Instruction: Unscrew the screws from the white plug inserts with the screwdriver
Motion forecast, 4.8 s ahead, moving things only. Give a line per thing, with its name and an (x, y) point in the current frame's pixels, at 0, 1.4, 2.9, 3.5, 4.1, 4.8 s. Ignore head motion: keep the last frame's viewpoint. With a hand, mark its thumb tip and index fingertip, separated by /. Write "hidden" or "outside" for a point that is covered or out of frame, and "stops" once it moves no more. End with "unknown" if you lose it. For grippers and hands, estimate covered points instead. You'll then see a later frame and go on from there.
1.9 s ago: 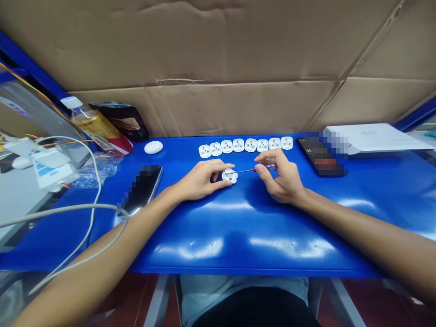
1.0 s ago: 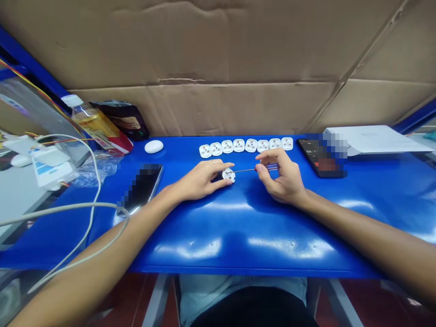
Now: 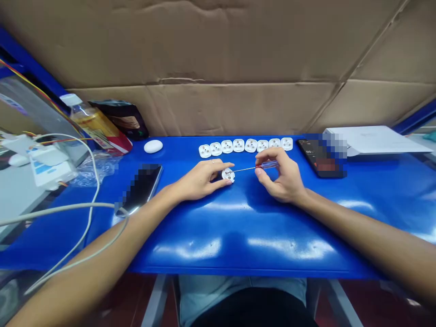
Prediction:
red-collared screwdriver: (257, 167) (254, 176) (255, 159) (259, 155) (257, 149) (258, 162)
right hand: (256, 169)/(257, 159) (245, 174)/(249, 168) (253, 154)/(257, 154) (261, 147)/(264, 149) (257, 153)/(259, 148) (257, 157)/(261, 161)

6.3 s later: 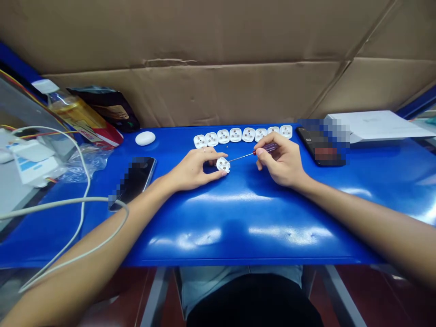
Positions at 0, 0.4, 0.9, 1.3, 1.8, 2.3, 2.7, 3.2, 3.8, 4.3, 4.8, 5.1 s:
right hand: (254, 149)/(257, 152) (253, 149)/(257, 151) (253, 150)/(256, 144) (255, 150)/(254, 149) (253, 153)/(253, 149) (254, 156)/(253, 147) (252, 158)/(253, 149) (254, 151)/(253, 148) (255, 154)/(255, 150) (254, 150)/(254, 148) stops

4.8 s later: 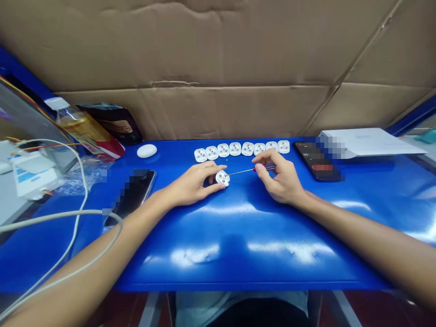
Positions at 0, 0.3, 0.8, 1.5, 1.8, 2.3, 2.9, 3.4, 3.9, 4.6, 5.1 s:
red-collared screwdriver: (253, 169) (254, 170) (255, 169) (256, 167) (252, 172) (254, 160) (255, 162) (251, 173) stops
left hand: (228, 185)/(230, 177) (228, 186)/(230, 172) (228, 185)/(230, 173) (227, 186)/(230, 171) (226, 188)/(229, 168) (229, 184)/(227, 169) (228, 180)/(228, 162) (228, 189)/(229, 174) (227, 188)/(229, 175) (227, 185)/(229, 172) (226, 186)/(228, 171)
right hand: (257, 165)/(255, 164) (256, 164)/(255, 161) (256, 168)/(254, 162) (259, 165)/(259, 162) (254, 171)/(252, 167) (255, 159)/(254, 157) (257, 159)/(256, 159) (254, 171)/(252, 172) (254, 172)/(251, 172) (251, 171)/(249, 174) (250, 172)/(247, 169)

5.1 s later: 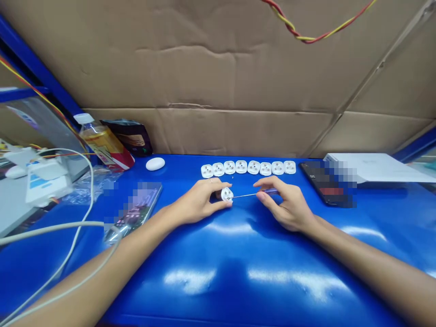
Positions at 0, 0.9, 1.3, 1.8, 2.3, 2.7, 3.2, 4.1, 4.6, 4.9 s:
red-collared screwdriver: (258, 193) (260, 195) (260, 195) (261, 193) (262, 195) (261, 195) (262, 195) (261, 194) (262, 191) (257, 181)
white plug insert: (227, 194) (228, 196) (228, 197) (229, 197) (229, 198) (230, 198) (230, 199) (230, 200) (229, 200) (216, 196)
left hand: (233, 204)/(235, 189) (234, 205)/(236, 187) (234, 206)/(236, 188) (235, 207)/(237, 189) (236, 206)/(237, 188) (236, 206)/(237, 190) (237, 207)/(237, 190) (237, 207)/(238, 189) (235, 208)/(237, 189) (223, 201)/(225, 186)

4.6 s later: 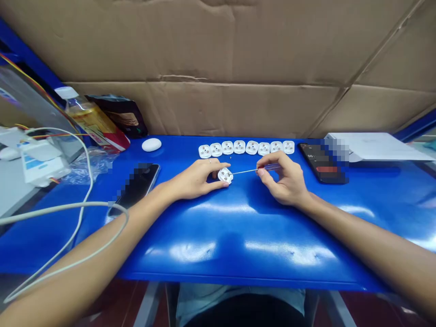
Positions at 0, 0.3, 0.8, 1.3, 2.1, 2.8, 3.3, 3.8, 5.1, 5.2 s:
red-collared screwdriver: (258, 169) (254, 160) (252, 161) (253, 160) (251, 162) (251, 162) (251, 169) stops
white plug insert: (225, 176) (212, 173) (213, 173) (214, 173) (190, 155) stops
white plug insert: (204, 151) (204, 151) (204, 151) (204, 151) (204, 151) (204, 156) (218, 173) (222, 179) stops
left hand: (231, 185)/(234, 168) (220, 179)/(222, 166) (235, 184)/(236, 165) (227, 187)/(230, 158) (196, 158)/(198, 145) (204, 163)/(207, 152) (223, 183)/(225, 165) (226, 187)/(229, 174) (227, 185)/(230, 169) (226, 185)/(230, 169)
right hand: (258, 170)/(259, 166) (257, 162)/(255, 160) (256, 164)/(251, 162) (258, 162)/(253, 161) (256, 164)/(252, 162) (256, 165)/(252, 162) (255, 170)/(252, 169) (254, 175)/(250, 173) (255, 173)/(252, 170) (255, 173)/(252, 170)

